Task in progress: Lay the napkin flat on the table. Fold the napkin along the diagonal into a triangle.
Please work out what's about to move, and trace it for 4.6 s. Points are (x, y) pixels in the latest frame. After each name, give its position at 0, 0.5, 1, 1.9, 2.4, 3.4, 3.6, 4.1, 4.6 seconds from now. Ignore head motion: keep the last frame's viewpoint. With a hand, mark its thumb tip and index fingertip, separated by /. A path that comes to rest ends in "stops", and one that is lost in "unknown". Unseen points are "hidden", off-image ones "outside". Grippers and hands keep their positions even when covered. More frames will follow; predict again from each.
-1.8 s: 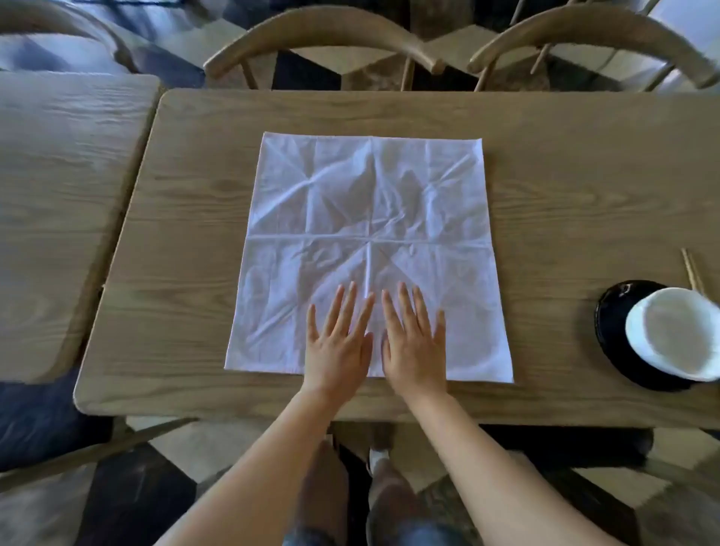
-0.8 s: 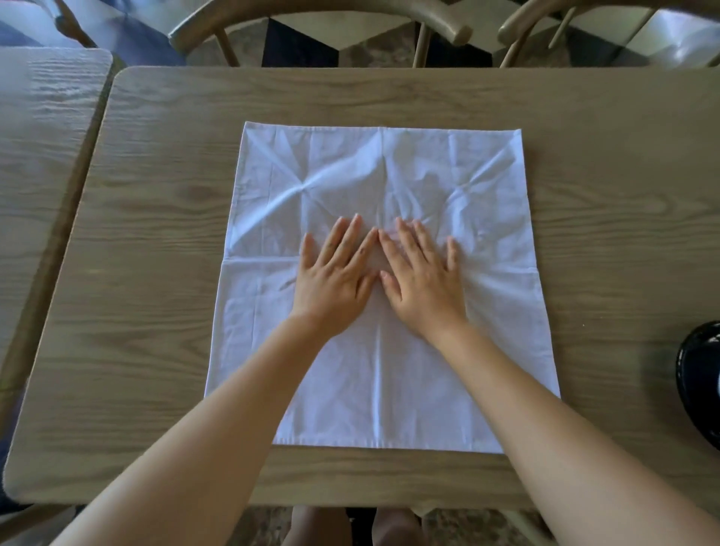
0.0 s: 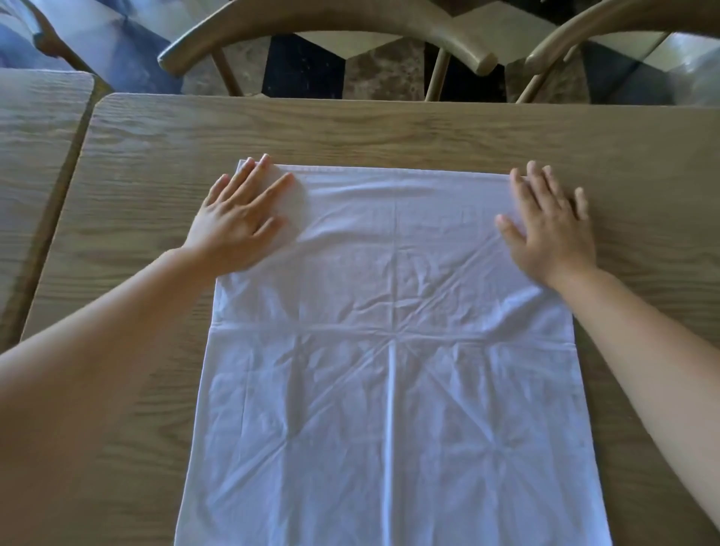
white cloth napkin: (393, 343) (393, 343) (393, 343) (375, 324) (338, 285) (348, 277) (347, 282) (339, 286) (364, 300)
left hand: (284, 215)/(287, 173) (392, 313)/(375, 263) (541, 541)/(526, 464) (420, 413)/(430, 422) (235, 226)/(245, 229) (300, 206)/(274, 164) (305, 210)/(276, 164) (306, 213)/(277, 165) (359, 244)/(344, 189)
right hand: (503, 217)/(521, 172) (479, 417)/(469, 354) outside/(556, 519) (496, 367)/(492, 359) (297, 180)/(294, 183) (368, 164)/(393, 135) (478, 210)/(499, 221) (511, 196)/(526, 201) (571, 269)/(577, 263)

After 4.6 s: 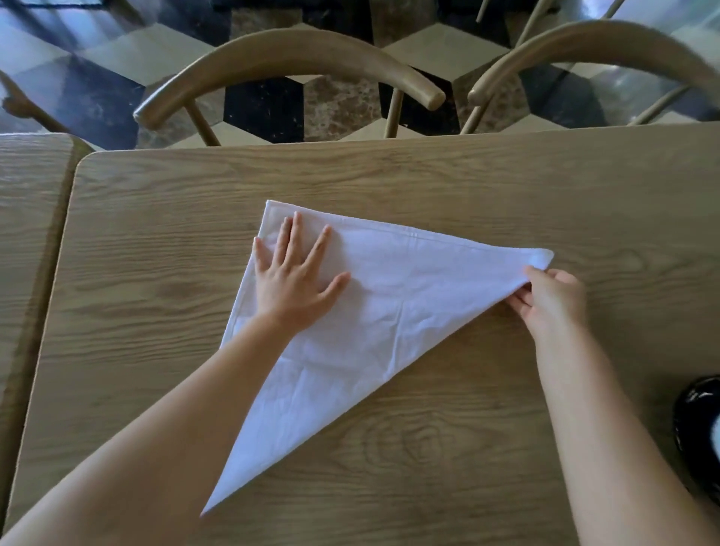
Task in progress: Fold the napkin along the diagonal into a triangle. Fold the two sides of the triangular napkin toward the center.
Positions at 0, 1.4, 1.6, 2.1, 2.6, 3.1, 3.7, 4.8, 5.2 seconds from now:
white cloth napkin: (354, 321) (395, 458) (395, 458) (395, 458) (395, 458) (395, 458) (395, 458) (366, 438) (355, 426)
left hand: (344, 271)/(325, 223) (437, 425)/(418, 370) (443, 424)/(421, 371) (367, 487)/(336, 430) (329, 463)/(282, 420) (370, 459)/(335, 410) (530, 513)/(507, 447) (424, 499)/(426, 475) (409, 491)/(412, 470)
right hand: (525, 273)/(528, 269) (542, 448)/(555, 398) (563, 448)/(589, 399) (471, 450)/(471, 397) (366, 450)/(342, 408) (369, 329)/(354, 286) (611, 456)/(629, 434) (412, 299)/(410, 305) (377, 292)/(385, 298)

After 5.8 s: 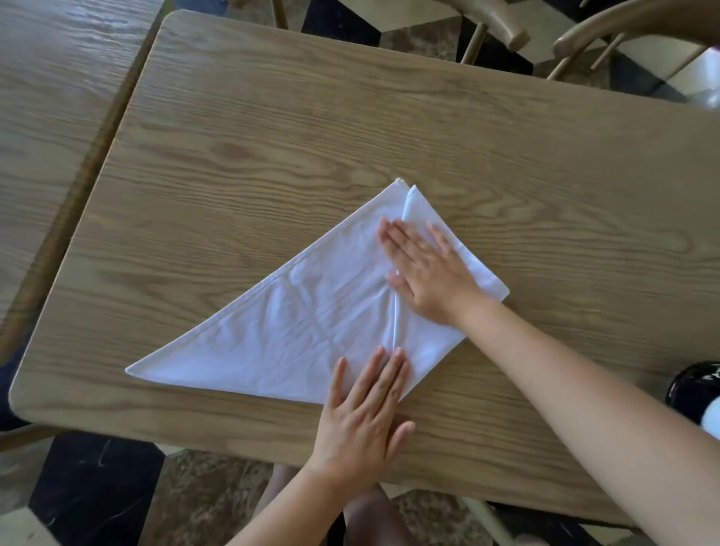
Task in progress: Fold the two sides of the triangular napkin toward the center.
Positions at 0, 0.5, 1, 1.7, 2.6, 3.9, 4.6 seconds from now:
white cloth napkin: (360, 310) (360, 310) (360, 310) (365, 292) (394, 292) stops
left hand: (410, 413)/(401, 362) (406, 436)/(402, 380) (402, 446)/(400, 387) (177, 369)/(189, 371) (324, 266)/(325, 237) (380, 259)/(356, 216) (357, 235)/(340, 214)
right hand: (392, 272)/(386, 229) (398, 339)/(392, 288) (441, 306)/(435, 254) (305, 384)/(286, 337) (393, 215)/(392, 230) (380, 213)/(372, 177) (454, 245)/(460, 227)

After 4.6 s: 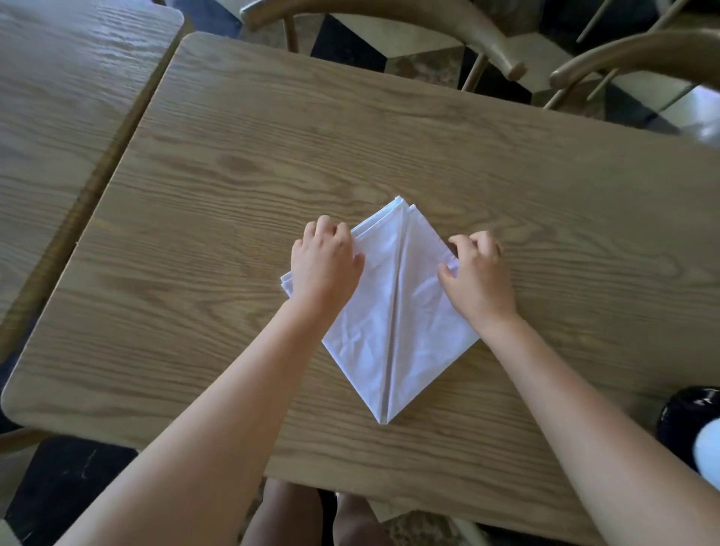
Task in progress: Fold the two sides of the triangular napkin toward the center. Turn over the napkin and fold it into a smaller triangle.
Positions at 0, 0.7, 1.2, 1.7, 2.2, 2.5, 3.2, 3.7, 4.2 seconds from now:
white cloth napkin: (395, 304) (400, 286) (448, 253) (424, 306) (424, 306) (424, 306) (423, 307) (417, 334) (425, 297)
left hand: (356, 250)/(340, 230) (347, 222)/(352, 218) (360, 253)/(383, 247) (413, 349)/(422, 297) (401, 390)/(413, 335) (394, 390)/(400, 344) (350, 331)/(378, 334) (353, 372)/(375, 368) (375, 284)/(377, 271)
right hand: (449, 264)/(455, 247) (454, 244)/(461, 244) (529, 280)/(534, 275) (433, 338)/(440, 289) (434, 361)/(431, 318) (440, 395)/(438, 354) (488, 334)/(466, 336) (478, 373)/(462, 372) (474, 306)/(479, 307)

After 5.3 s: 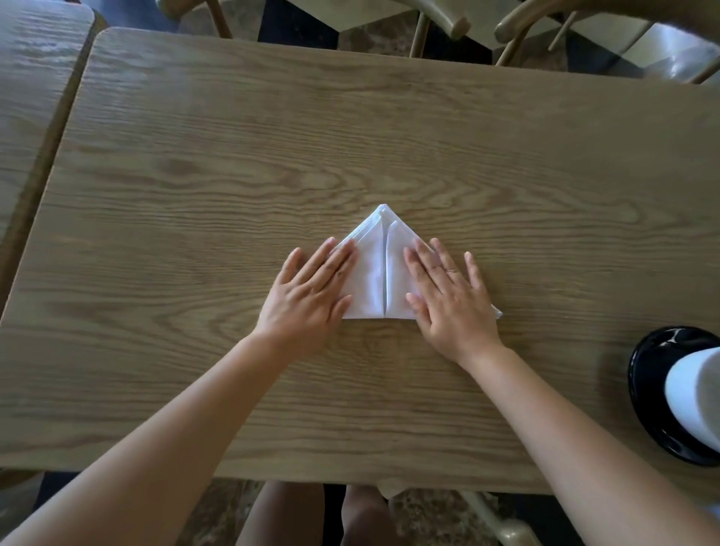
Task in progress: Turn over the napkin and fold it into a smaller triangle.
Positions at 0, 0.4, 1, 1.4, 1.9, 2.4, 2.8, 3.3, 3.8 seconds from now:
white cloth napkin: (384, 276) (384, 276) (389, 275) (351, 273) (345, 280) stops
left hand: (344, 292)/(346, 253) (382, 310)/(372, 254) (385, 274)/(386, 256) (303, 282)/(319, 275) (276, 299)/(268, 265) (329, 298)/(327, 261) (316, 331)/(311, 291) (317, 268)/(308, 260) (330, 264)/(325, 270)
right hand: (413, 293)/(415, 252) (455, 300)/(484, 270) (458, 287)/(466, 282) (313, 294)/(314, 285) (335, 255)/(348, 209) (342, 256)/(348, 216) (336, 301)/(328, 258) (359, 296)/(367, 252) (362, 296)/(372, 252)

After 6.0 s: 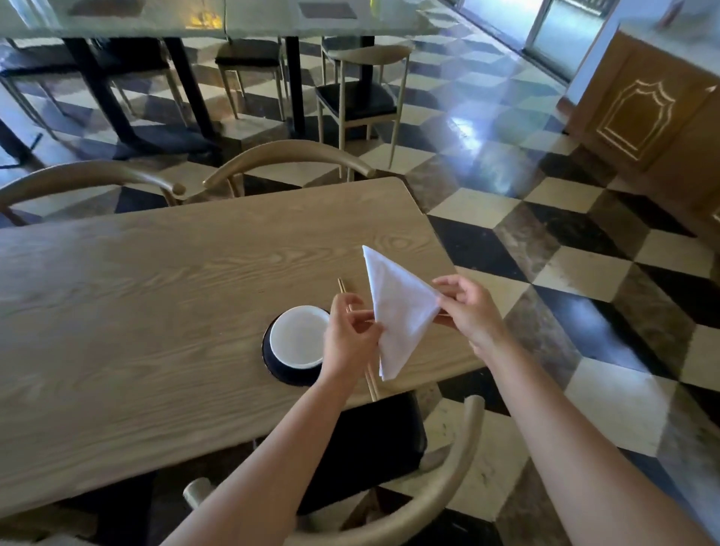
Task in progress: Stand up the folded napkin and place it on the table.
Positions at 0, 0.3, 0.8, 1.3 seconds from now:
white cloth napkin: (397, 310) (399, 318) (400, 323) (400, 326)
left hand: (379, 325)/(372, 307) (387, 338)/(397, 329) (396, 350)/(394, 333) (415, 345)/(406, 307)
right hand: (430, 292)/(433, 284) (429, 310)/(423, 307) (420, 328)/(419, 317) (416, 338)/(409, 308)

